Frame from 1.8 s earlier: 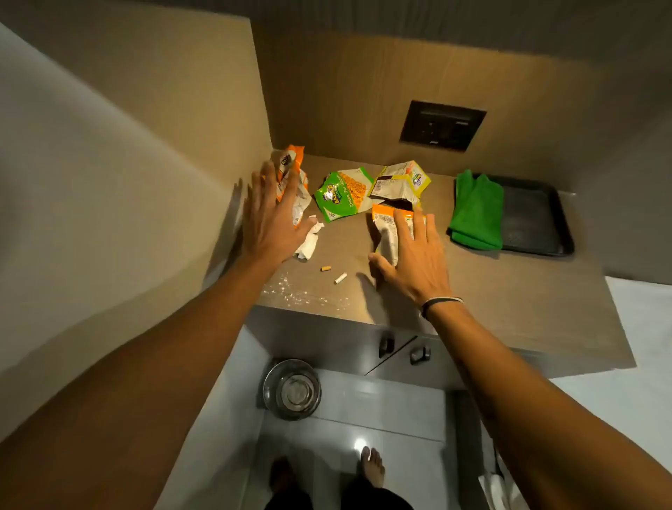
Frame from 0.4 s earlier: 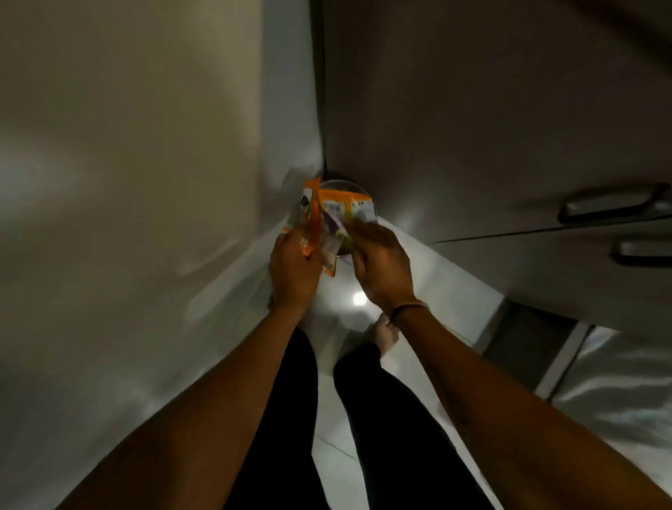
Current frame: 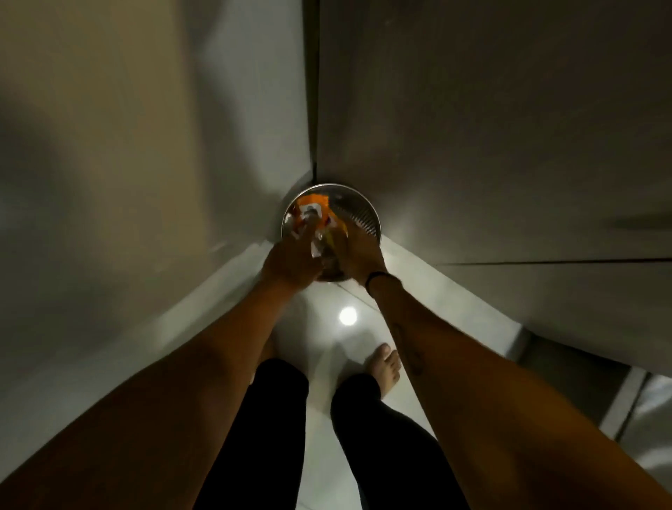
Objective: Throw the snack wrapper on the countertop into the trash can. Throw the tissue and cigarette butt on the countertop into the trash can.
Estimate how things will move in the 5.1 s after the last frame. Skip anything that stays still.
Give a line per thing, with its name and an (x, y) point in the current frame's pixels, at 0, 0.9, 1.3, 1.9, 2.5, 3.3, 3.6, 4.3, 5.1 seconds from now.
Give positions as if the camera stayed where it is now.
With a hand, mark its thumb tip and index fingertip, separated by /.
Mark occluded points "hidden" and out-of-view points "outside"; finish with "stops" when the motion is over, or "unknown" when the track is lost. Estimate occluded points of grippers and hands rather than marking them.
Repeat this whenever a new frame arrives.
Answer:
orange snack wrapper: (307, 213) (321, 216) (329, 218) (329, 218) hidden hidden hidden hidden hidden
green snack wrapper: hidden hidden hidden hidden hidden (296, 223) (305, 221) (351, 215) (351, 215)

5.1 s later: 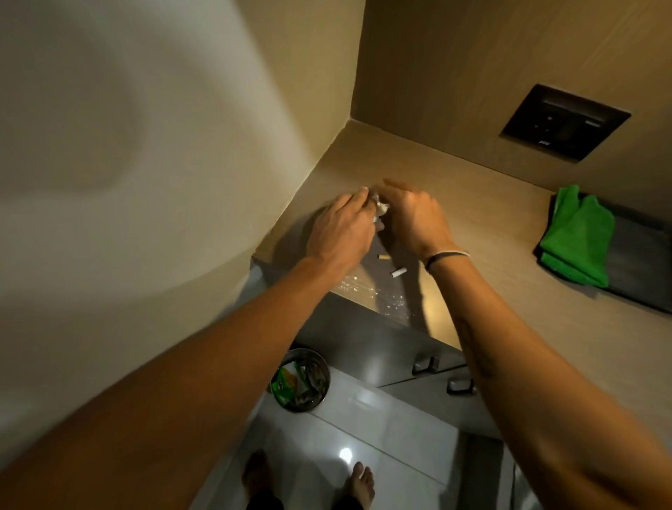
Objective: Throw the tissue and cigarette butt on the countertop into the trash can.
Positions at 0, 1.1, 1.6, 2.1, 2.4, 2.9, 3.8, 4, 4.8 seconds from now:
crumpled white tissue: (379, 209) (302, 378) hidden hidden hidden hidden hidden hidden hidden
left hand: (375, 226)/(369, 211) (296, 379)/(294, 372) (288, 419)/(279, 390) (338, 327)/(328, 289) (387, 262)/(393, 243) (378, 256)/(381, 254) (291, 377)/(290, 374) (286, 394)/(282, 378) (309, 360)/(294, 326)
right hand: (390, 223)/(375, 203) (312, 387)/(315, 381) (319, 417)/(332, 383) (371, 331)/(382, 298) (406, 286)/(400, 257) (400, 271)/(399, 266) (309, 385)/(311, 383) (311, 390)/(315, 375) (323, 364)/(341, 328)

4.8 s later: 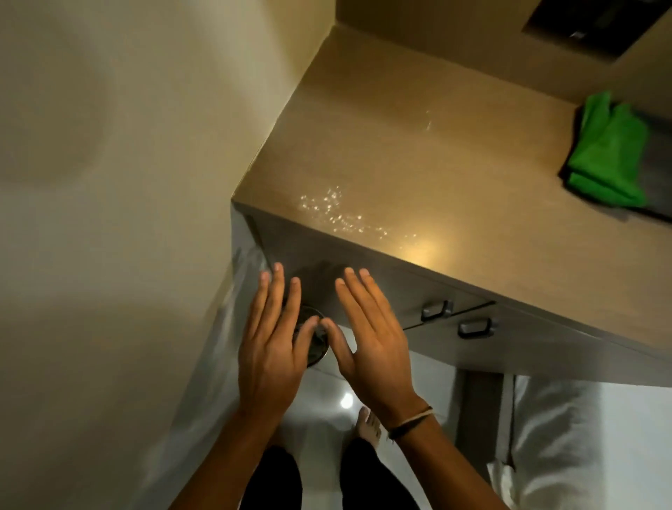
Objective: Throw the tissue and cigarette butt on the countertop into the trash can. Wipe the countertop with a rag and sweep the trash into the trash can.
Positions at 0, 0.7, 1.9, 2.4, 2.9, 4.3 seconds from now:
green rag: (609, 151) (609, 151) (599, 142) (605, 136) (492, 241) (332, 366)
round metal trash can: (313, 336) (313, 336) (313, 336) (313, 336) (313, 336) (303, 367)
left hand: (313, 316)/(291, 280) (521, 169)/(499, 117) (503, 177)/(479, 132) (504, 178)/(481, 133) (414, 236)/(382, 177) (279, 386)/(270, 373)
right hand: (330, 319)/(346, 278) (589, 123)/(641, 89) (590, 150)/(604, 116) (599, 156)/(613, 120) (507, 280)/(515, 224) (347, 408)/(333, 358)

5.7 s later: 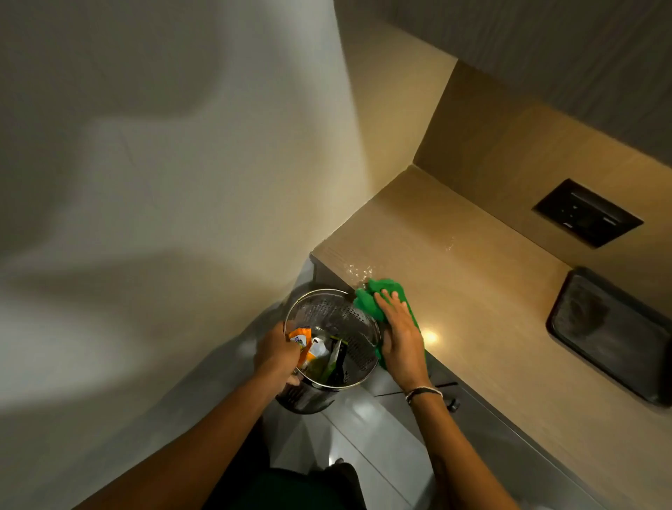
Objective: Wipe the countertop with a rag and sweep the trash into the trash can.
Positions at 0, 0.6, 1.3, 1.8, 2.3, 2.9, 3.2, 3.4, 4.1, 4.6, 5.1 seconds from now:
green rag: (381, 301) (422, 272) (328, 269) (428, 281) (445, 238) (320, 272) (307, 298) (298, 325) (332, 398) (329, 391) (329, 381)
round metal trash can: (330, 347) (319, 336) (310, 331) (312, 329) (311, 326) (308, 331) (308, 329) (310, 331) (295, 381) (306, 377) (311, 364)
left hand: (290, 342)/(293, 327) (283, 330)/(285, 322) (272, 332)/(280, 318) (282, 322)/(283, 314) (276, 334)/(281, 318) (272, 335)/(282, 316) (279, 330)/(281, 322) (280, 332)/(281, 321) (276, 389)/(275, 381) (293, 379)/(291, 373) (296, 378)/(285, 365)
right hand: (390, 331)/(382, 296) (429, 293)/(437, 260) (349, 289)/(327, 258) (432, 298)/(443, 264) (443, 248)/(450, 224) (340, 294)/(318, 266) (331, 323)/(312, 289) (324, 338)/(303, 305) (337, 396)/(338, 375) (334, 393)/(335, 378) (335, 387)/(335, 369)

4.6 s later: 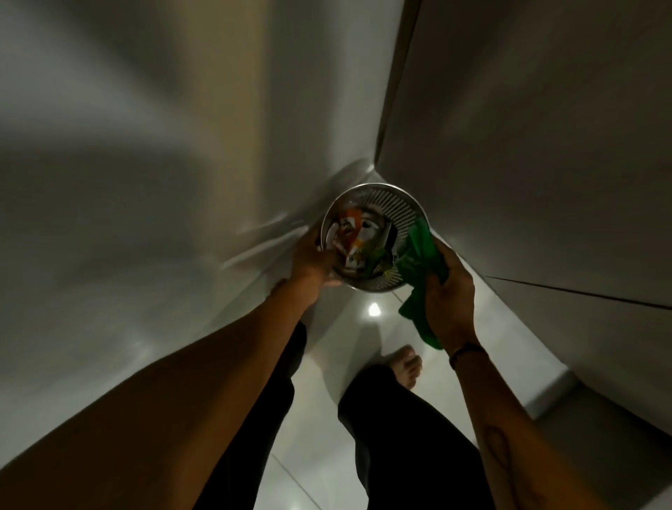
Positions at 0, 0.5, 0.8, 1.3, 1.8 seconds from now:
green rag: (420, 268) (426, 249) (519, 241) hidden hidden
round metal trash can: (374, 237) (389, 207) stops
left hand: (342, 236)/(340, 225) (350, 235)/(327, 207) (399, 255)/(364, 126) unknown
right hand: (431, 273)/(434, 243) (440, 265)/(444, 224) (566, 335)/(579, 188) unknown

